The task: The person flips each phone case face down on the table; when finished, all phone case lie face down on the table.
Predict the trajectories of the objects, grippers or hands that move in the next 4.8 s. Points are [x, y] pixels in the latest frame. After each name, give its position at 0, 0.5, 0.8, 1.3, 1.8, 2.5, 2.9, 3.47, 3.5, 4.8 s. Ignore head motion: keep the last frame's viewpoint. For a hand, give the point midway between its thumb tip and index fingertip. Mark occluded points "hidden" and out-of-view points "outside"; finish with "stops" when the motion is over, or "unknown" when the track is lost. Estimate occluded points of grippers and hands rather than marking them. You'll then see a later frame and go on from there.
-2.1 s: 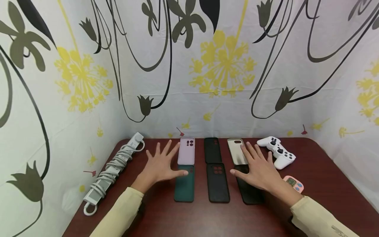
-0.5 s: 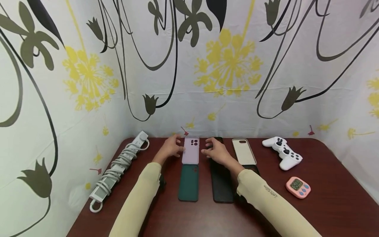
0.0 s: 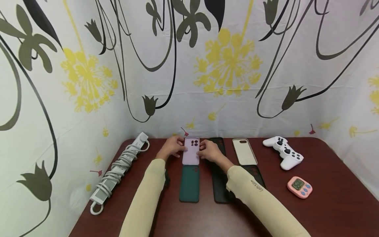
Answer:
left hand: [189, 144] [189, 145] [187, 145] [187, 141] [186, 140] [186, 139] [189, 139] [196, 138] [196, 138] [198, 145]
right hand: [202, 149] [202, 151] [201, 150] [198, 149] [197, 150] [196, 145] [198, 143] [199, 139] stops

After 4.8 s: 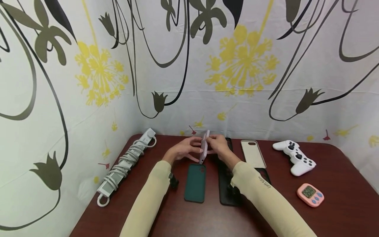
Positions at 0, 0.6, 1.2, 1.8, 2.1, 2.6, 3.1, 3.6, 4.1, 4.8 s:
left hand: [206, 144] [204, 143] [198, 142] [197, 144] [196, 145] [195, 146] [194, 143] [215, 139] [222, 147] [221, 143]
right hand: [210, 138] [212, 138] [212, 141] [210, 144] [209, 146] [208, 147] [218, 142] [237, 140] [236, 145] [238, 147]

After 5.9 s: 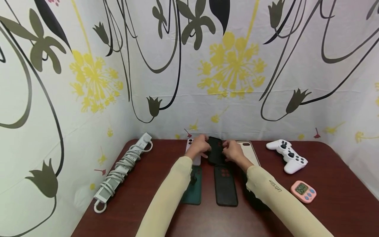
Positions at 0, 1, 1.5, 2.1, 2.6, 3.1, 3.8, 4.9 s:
left hand: [213, 143] [217, 141] [221, 141] [223, 141] [220, 144] [221, 144] [218, 145] [217, 145]
right hand: [227, 148] [222, 141] [225, 140] [222, 142] [223, 138] [224, 138] [227, 138] [228, 143]

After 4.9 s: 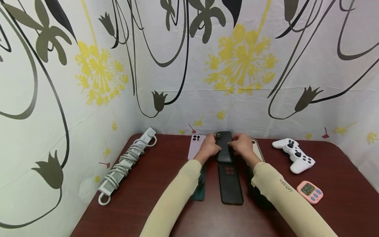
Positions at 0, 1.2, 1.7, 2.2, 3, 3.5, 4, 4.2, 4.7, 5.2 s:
left hand: [222, 142] [222, 144] [220, 143] [234, 140] [250, 155] [248, 157] [248, 149] [248, 147] [246, 151] [245, 144]
right hand: [233, 141] [232, 148] [236, 141] [259, 142] [267, 154] [265, 154] [264, 154] [263, 154] [259, 153] [256, 153]

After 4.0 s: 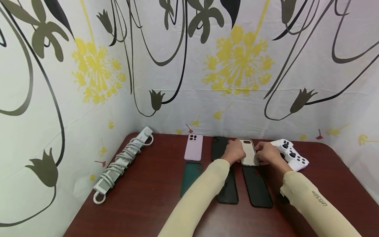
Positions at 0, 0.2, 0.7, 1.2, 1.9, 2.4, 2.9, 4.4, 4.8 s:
left hand: [244, 149] [244, 148] [243, 151] [242, 145] [246, 142] [252, 142] [255, 141] [250, 151] [247, 151]
right hand: [260, 154] [258, 154] [255, 153] [252, 153] [253, 146] [251, 139] [252, 138] [259, 140] [259, 145]

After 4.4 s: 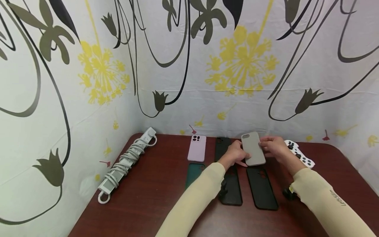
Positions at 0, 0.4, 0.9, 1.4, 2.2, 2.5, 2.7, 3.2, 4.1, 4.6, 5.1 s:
left hand: [253, 152] [251, 152] [247, 152] [249, 155] [246, 149] [246, 147] [246, 147] [254, 168] [262, 184] [262, 185] [267, 184]
right hand: [263, 141] [263, 146] [261, 147] [260, 152] [259, 154] [260, 155] [260, 152] [260, 171] [270, 181] [274, 179] [277, 178]

